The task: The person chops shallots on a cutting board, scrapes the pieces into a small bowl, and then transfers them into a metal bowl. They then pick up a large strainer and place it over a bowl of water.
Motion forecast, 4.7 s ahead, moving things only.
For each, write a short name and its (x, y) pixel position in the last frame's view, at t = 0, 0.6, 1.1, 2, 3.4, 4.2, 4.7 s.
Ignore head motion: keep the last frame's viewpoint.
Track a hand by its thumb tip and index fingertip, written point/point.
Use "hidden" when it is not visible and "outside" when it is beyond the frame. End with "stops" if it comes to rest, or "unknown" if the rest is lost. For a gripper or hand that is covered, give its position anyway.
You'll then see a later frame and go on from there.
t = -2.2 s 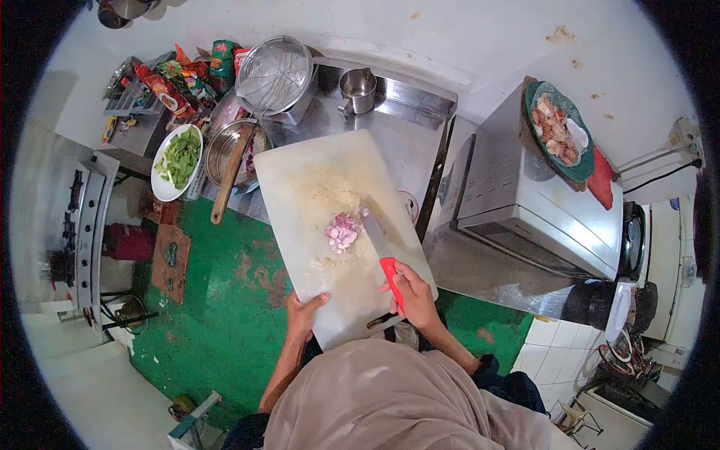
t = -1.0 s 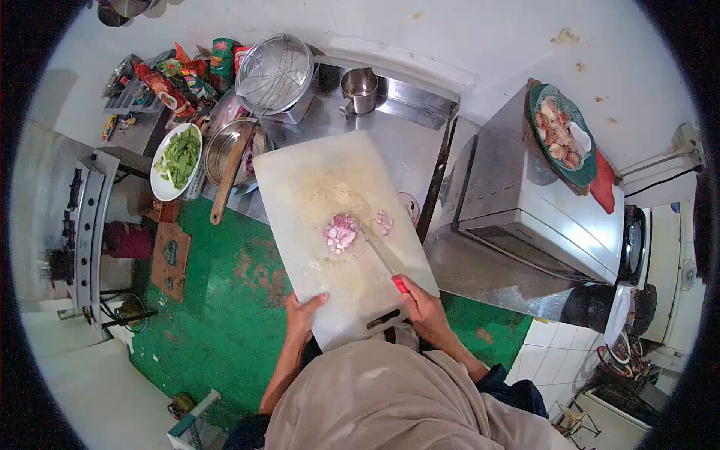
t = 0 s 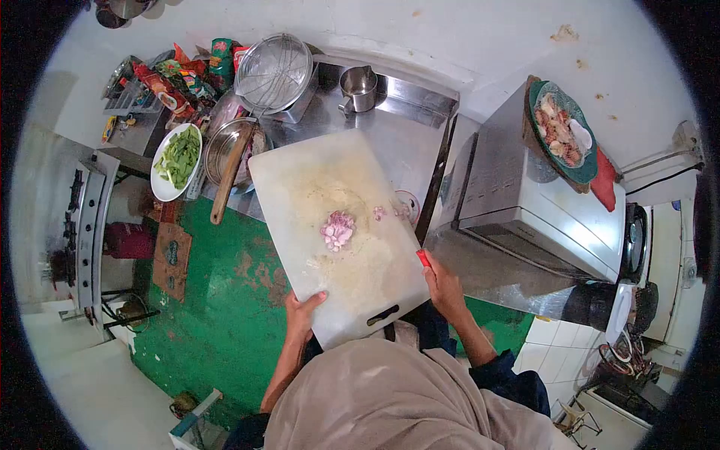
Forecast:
white plastic cutting board: (336, 229) (337, 229) (338, 230) (335, 234) (327, 240) (316, 249) (322, 246)
red-handled kitchen knife: (419, 249) (401, 254) (416, 245) (413, 242) (425, 245) (423, 237) (427, 243)
pile of chopped shallots: (338, 229) (337, 229) (339, 230) (337, 236) (325, 240) (307, 249) (314, 246)
left hand: (324, 295)/(315, 281) (326, 294)/(316, 281) (327, 296)/(318, 282) (323, 301)/(314, 287) (316, 305)/(306, 290) (296, 310)/(292, 297) (299, 305)/(295, 292)
right hand: (427, 271)/(428, 251) (413, 277)/(413, 257) (424, 266)/(425, 249) (418, 261)/(421, 244) (430, 265)/(434, 247) (426, 256)/(430, 238) (417, 264)/(429, 250)

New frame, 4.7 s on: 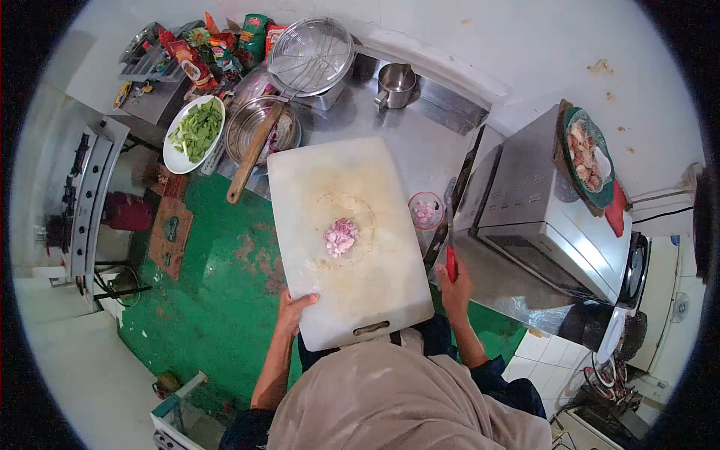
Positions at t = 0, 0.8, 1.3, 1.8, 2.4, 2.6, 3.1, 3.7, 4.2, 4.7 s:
white plastic cutting board: (347, 238) (343, 242) (350, 243) (348, 222) (353, 212) (354, 208) (353, 209) (361, 201) stops
red-handled kitchen knife: (450, 246) (457, 195) (463, 192) (460, 191) (470, 205) (469, 218) (449, 237) (441, 251) (447, 253) (450, 254)
pile of chopped shallots: (341, 237) (336, 237) (341, 237) (342, 220) (347, 209) stops
left hand: (316, 298)/(311, 283) (301, 294)/(301, 280) (307, 286)/(308, 275) (309, 264)/(309, 255) (313, 249)/(314, 244) (315, 246)/(315, 239) (304, 242)/(297, 231) (435, 237)/(443, 216) (435, 224)/(446, 210) (429, 207)/(430, 194)
right hand: (440, 266)/(451, 254) (443, 210)/(456, 205) (452, 207)/(463, 202) (447, 206)/(459, 200) (456, 217)/(467, 213) (455, 234)/(465, 228) (451, 255)/(441, 249) (444, 271)/(434, 266) (451, 274)/(439, 268) (452, 274)/(442, 272)

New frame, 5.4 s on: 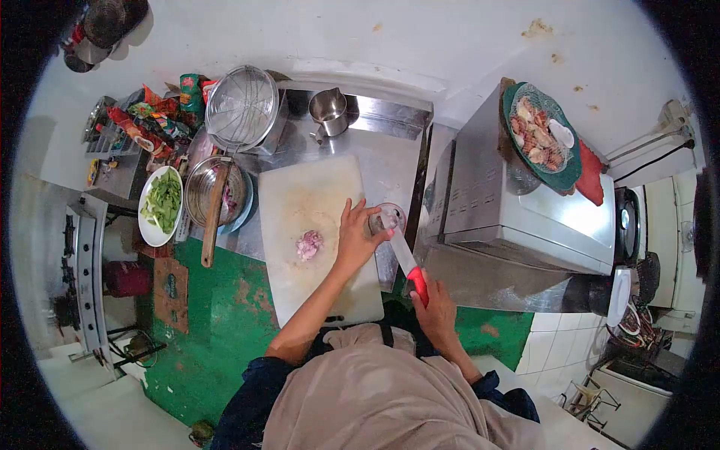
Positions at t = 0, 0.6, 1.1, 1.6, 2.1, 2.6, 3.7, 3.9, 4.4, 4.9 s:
red-handled kitchen knife: (411, 267) (416, 271) (419, 271) (416, 273) (393, 256) (351, 249) (340, 250) stops
left hand: (389, 234)/(378, 211) (392, 229)/(385, 217) (381, 219)/(381, 218) (379, 223)/(383, 217) (392, 268)/(400, 273) (354, 259)/(361, 262) (342, 261)/(347, 266) stops
right hand: (414, 295)/(426, 270) (419, 300)/(431, 276) (420, 300)/(433, 276) (423, 293)/(418, 284) (394, 277)/(399, 267) (404, 223)/(406, 216) (387, 196)/(386, 192) (388, 197)/(384, 193) (391, 189)/(390, 187) (398, 200)/(398, 198)

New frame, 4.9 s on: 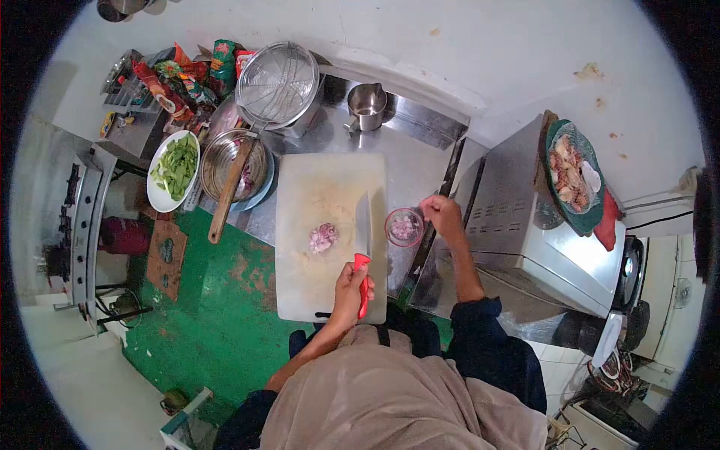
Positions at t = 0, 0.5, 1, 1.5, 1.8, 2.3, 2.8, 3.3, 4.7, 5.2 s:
white plastic cutting board: (331, 237) (331, 237) (331, 237) (331, 237) (331, 237) (329, 244) (325, 267) (318, 278) (326, 308) (324, 301)
red-handled kitchen knife: (362, 253) (361, 255) (372, 251) (377, 247) (403, 258) (403, 288) (392, 307) (401, 318) (378, 334) (388, 313)
pile of chopped shallots: (323, 237) (323, 237) (323, 237) (323, 237) (323, 237) (323, 241) (316, 261) (311, 276) (322, 293) (323, 284)
left hand: (363, 265)/(366, 270) (362, 267)/(365, 271) (371, 267)/(376, 267) (371, 264)/(376, 259) (276, 272)/(267, 267) (295, 293)/(295, 282) (288, 314)/(287, 301) (280, 328)/(279, 314) (280, 353)/(280, 333) (280, 348)/(278, 330)
right hand: (422, 209)/(422, 207) (422, 196)/(423, 195) (413, 226)/(415, 221) (372, 289)/(373, 275) (396, 298)/(400, 278) (395, 310)/(394, 303) (388, 328)/(385, 319) (396, 338)/(395, 328) (392, 353)/(395, 337) (398, 333)/(403, 316)

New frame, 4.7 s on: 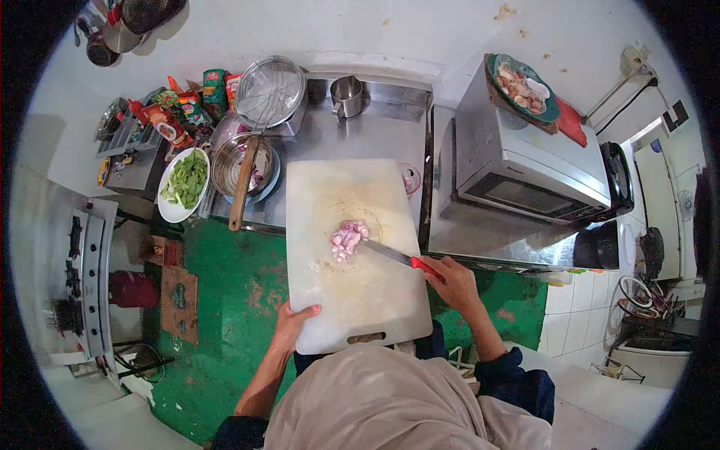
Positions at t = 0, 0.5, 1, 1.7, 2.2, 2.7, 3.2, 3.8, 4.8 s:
white plastic cutting board: (354, 253) (351, 249) (351, 242) (355, 234) (354, 228) (355, 229) (356, 232) (354, 236) (350, 242)
red-handled kitchen knife: (409, 261) (412, 241) (417, 238) (383, 256) (387, 254) (394, 240) (381, 236) (387, 241) (387, 260)
pile of chopped shallots: (348, 240) (346, 235) (348, 231) (351, 215) (354, 204) (357, 203) (361, 202) (363, 203) (360, 209)
left hand: (319, 309)/(314, 293) (317, 308)/(312, 292) (316, 303)/(313, 289) (325, 294)/(321, 283) (327, 288)/(322, 277) (328, 290)/(323, 279) (330, 294)/(324, 282) (327, 296)/(323, 285) (320, 305)/(316, 294)
right hand: (428, 276)/(426, 259) (428, 257)/(426, 239) (432, 254)/(431, 236) (405, 274)/(400, 254) (410, 271)/(406, 254) (414, 260)/(409, 241) (398, 260)/(395, 240) (407, 262)/(401, 241) (413, 278)/(403, 258)

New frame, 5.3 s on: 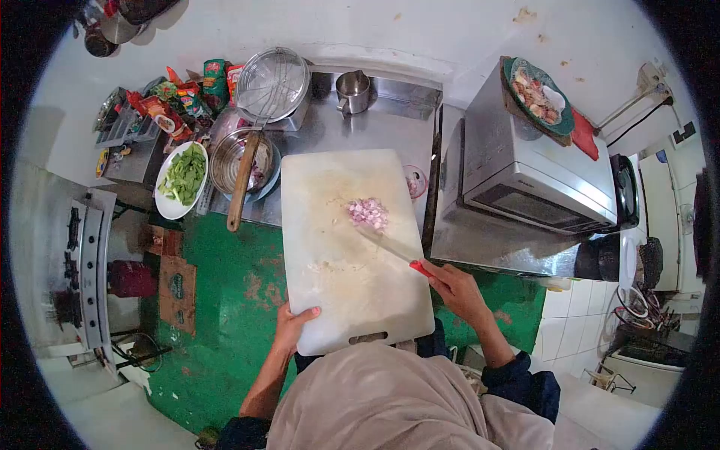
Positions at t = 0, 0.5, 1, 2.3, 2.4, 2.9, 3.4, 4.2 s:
red-handled kitchen knife: (409, 261) (416, 249) (405, 257) (376, 244) (383, 241) (391, 259) (408, 257) (428, 232)
pile of chopped shallots: (368, 214) (364, 211) (370, 209) (375, 208) (376, 209) (373, 206) (371, 204) (375, 200)
right hand: (433, 281)/(425, 258) (436, 267)/(428, 247) (428, 274)/(419, 257) (393, 270)/(389, 244) (399, 266)/(396, 241) (413, 280)/(406, 258) (430, 276)/(422, 255) (445, 252)/(439, 231)

